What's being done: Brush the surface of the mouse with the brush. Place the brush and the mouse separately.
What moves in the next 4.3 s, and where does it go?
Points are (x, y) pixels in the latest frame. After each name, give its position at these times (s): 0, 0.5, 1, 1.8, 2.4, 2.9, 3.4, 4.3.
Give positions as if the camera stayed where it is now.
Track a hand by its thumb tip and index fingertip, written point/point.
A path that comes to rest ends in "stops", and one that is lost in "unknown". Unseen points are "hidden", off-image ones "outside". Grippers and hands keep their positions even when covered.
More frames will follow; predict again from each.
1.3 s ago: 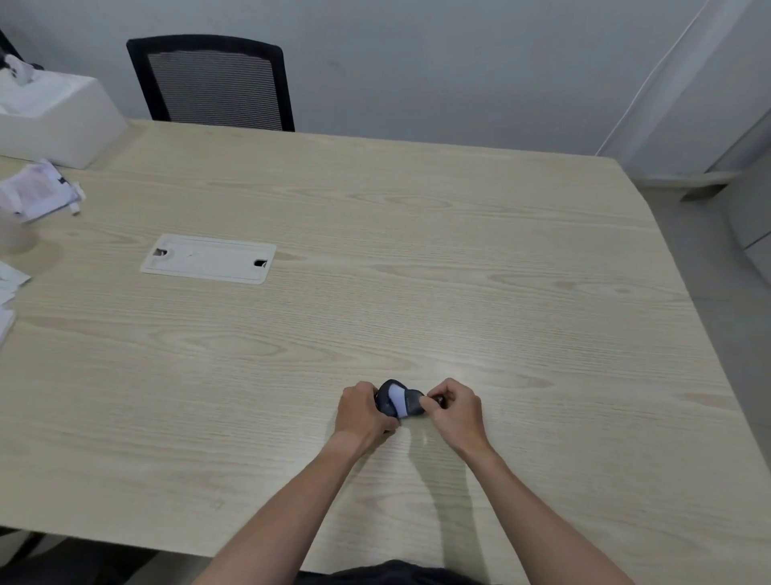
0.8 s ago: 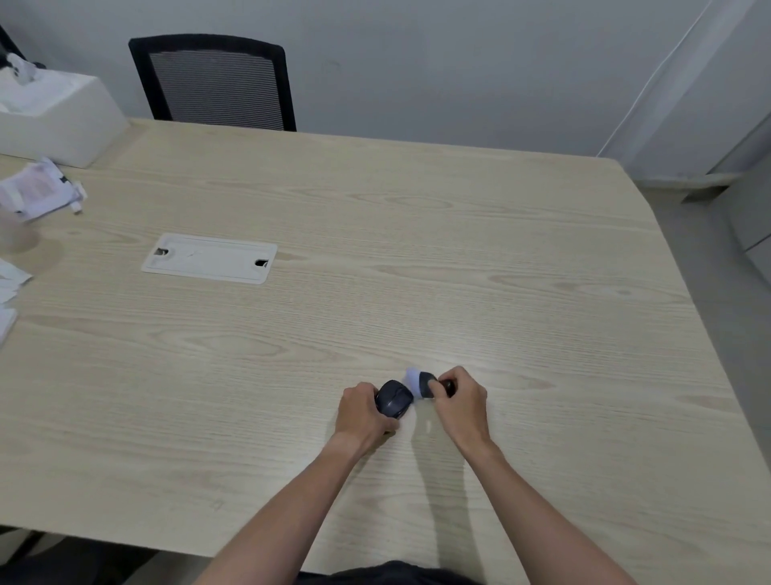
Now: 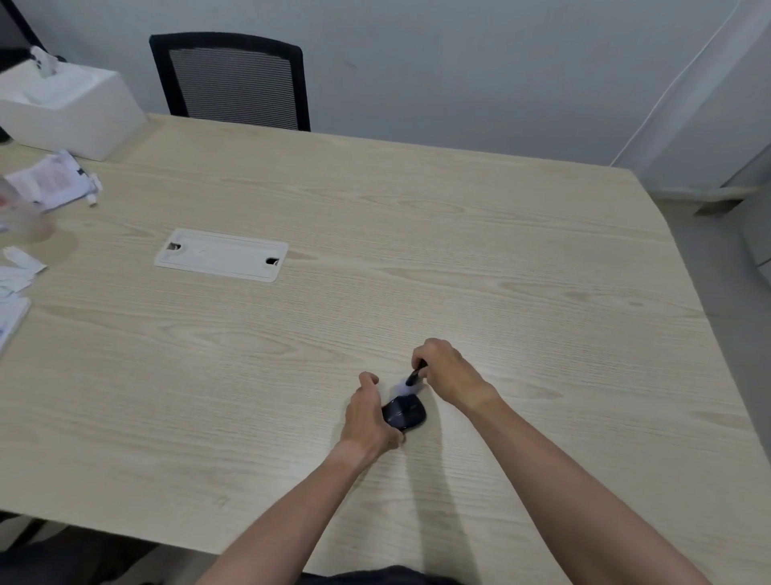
small black brush with pale bristles: (412, 379) (419, 381) (413, 401) (416, 421) (436, 410) (427, 399) (445, 400) (445, 412)
left hand: (403, 440)/(379, 385) (402, 438)/(381, 393) (404, 433)/(381, 400) (405, 438)/(384, 411) (399, 442)/(384, 413) (399, 445)/(384, 411) (401, 441)/(385, 410) (412, 434)/(398, 399)
right hand: (426, 368)/(419, 370) (433, 372)/(430, 376) (422, 390)/(421, 395) (431, 416)/(427, 418) (446, 409)/(444, 414) (438, 398)/(436, 405) (454, 405)/(453, 412) (422, 428)/(453, 422)

